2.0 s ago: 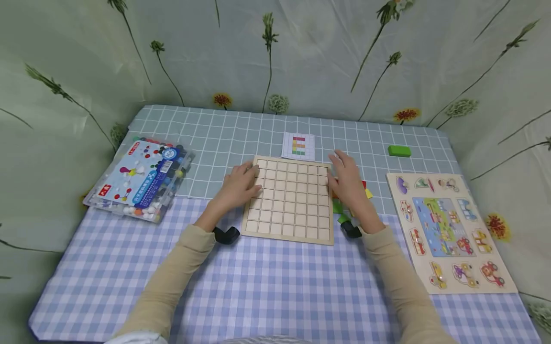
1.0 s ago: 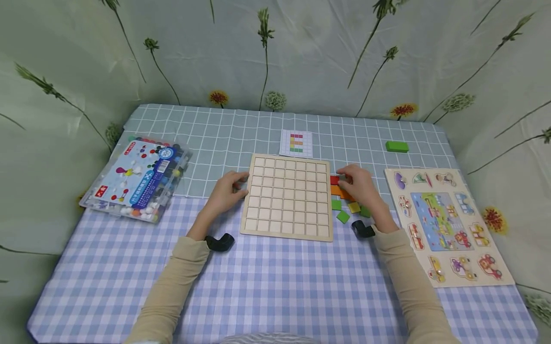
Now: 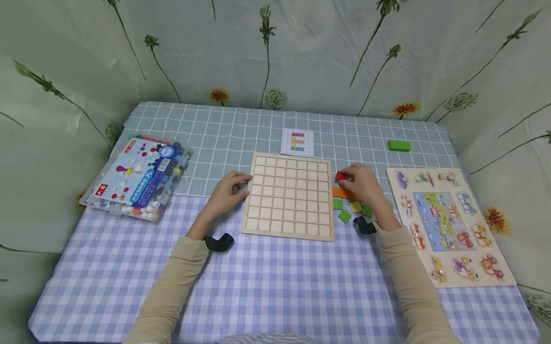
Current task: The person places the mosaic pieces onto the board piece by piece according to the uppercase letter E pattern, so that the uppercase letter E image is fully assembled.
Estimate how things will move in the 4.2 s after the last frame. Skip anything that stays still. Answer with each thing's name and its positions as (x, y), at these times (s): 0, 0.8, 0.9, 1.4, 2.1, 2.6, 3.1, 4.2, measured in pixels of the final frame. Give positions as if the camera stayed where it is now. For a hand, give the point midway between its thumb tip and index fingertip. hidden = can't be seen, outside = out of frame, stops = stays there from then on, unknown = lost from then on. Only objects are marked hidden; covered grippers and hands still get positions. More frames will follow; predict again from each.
red square tile: (340, 177) (299, 169) (296, 170) (288, 170) (280, 171) stops
right hand: (338, 178) (296, 170) (292, 170) (285, 170) (276, 171) (292, 169) (323, 167) (350, 172)

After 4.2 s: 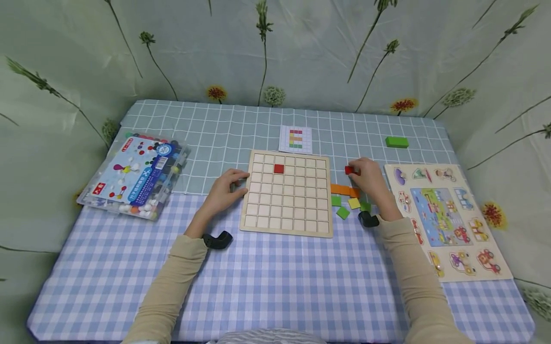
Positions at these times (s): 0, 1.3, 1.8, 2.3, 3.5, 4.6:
red square tile: (350, 170) (312, 167) (299, 168) (293, 170) stops
right hand: (348, 169) (309, 168) (295, 168) (289, 170) (321, 167) (356, 172)

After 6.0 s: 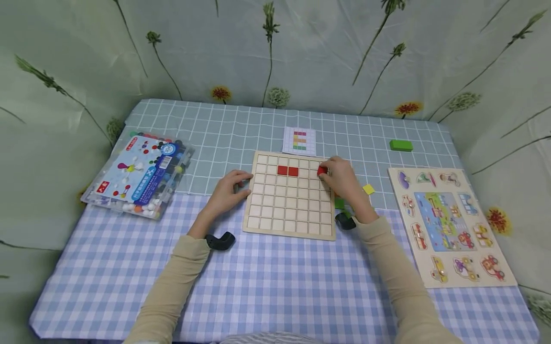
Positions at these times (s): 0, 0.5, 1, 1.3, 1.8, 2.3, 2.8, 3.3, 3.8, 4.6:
red square tile: (322, 171) (311, 172) (304, 172) stops
yellow square tile: (368, 189) (368, 189) (368, 189) (368, 189) (368, 189) (368, 189) (368, 189) (367, 189) (368, 187) (338, 180)
right hand: (318, 171) (307, 172) (300, 172) (297, 172) (310, 170) (341, 176) (362, 180) (368, 184) (369, 189) (338, 181)

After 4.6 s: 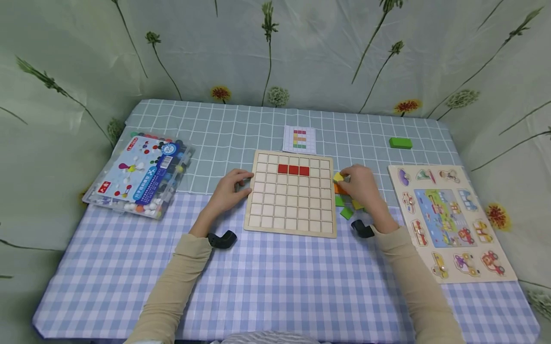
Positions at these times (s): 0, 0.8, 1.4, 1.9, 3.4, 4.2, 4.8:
yellow square tile: (338, 178) (299, 176) (288, 178) (282, 178) stops
orange square tile: (337, 189) (337, 189) (337, 189) (337, 189) (337, 189) (340, 188) (326, 182)
right hand: (338, 179) (299, 176) (288, 177) (280, 178) (341, 187) (340, 188) (325, 182)

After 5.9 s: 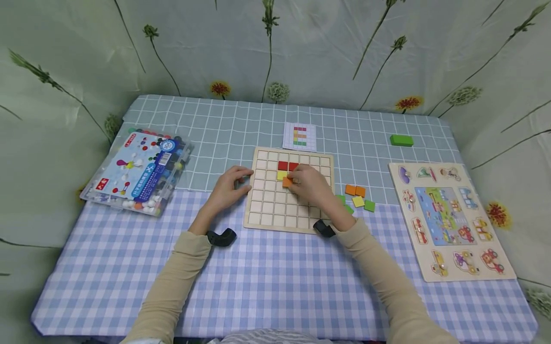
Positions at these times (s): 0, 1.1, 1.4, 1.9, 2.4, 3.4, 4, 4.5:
orange square tile: (350, 189) (350, 189) (350, 189) (351, 189) (351, 188) (341, 185) (314, 187) (301, 186)
right hand: (286, 181) (286, 185) (300, 185) (329, 186) (344, 186) (337, 187) (311, 187) (296, 186)

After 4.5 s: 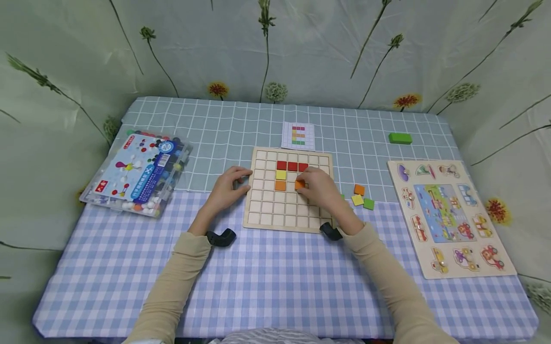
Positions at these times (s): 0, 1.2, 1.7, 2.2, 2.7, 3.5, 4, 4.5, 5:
orange square tile: (359, 190) (359, 190) (359, 190) (359, 190) (359, 189) (355, 190) (342, 186) (320, 189) (306, 187)
right hand: (295, 185) (295, 185) (321, 186) (349, 187) (358, 188) (353, 189) (339, 186) (316, 189) (301, 188)

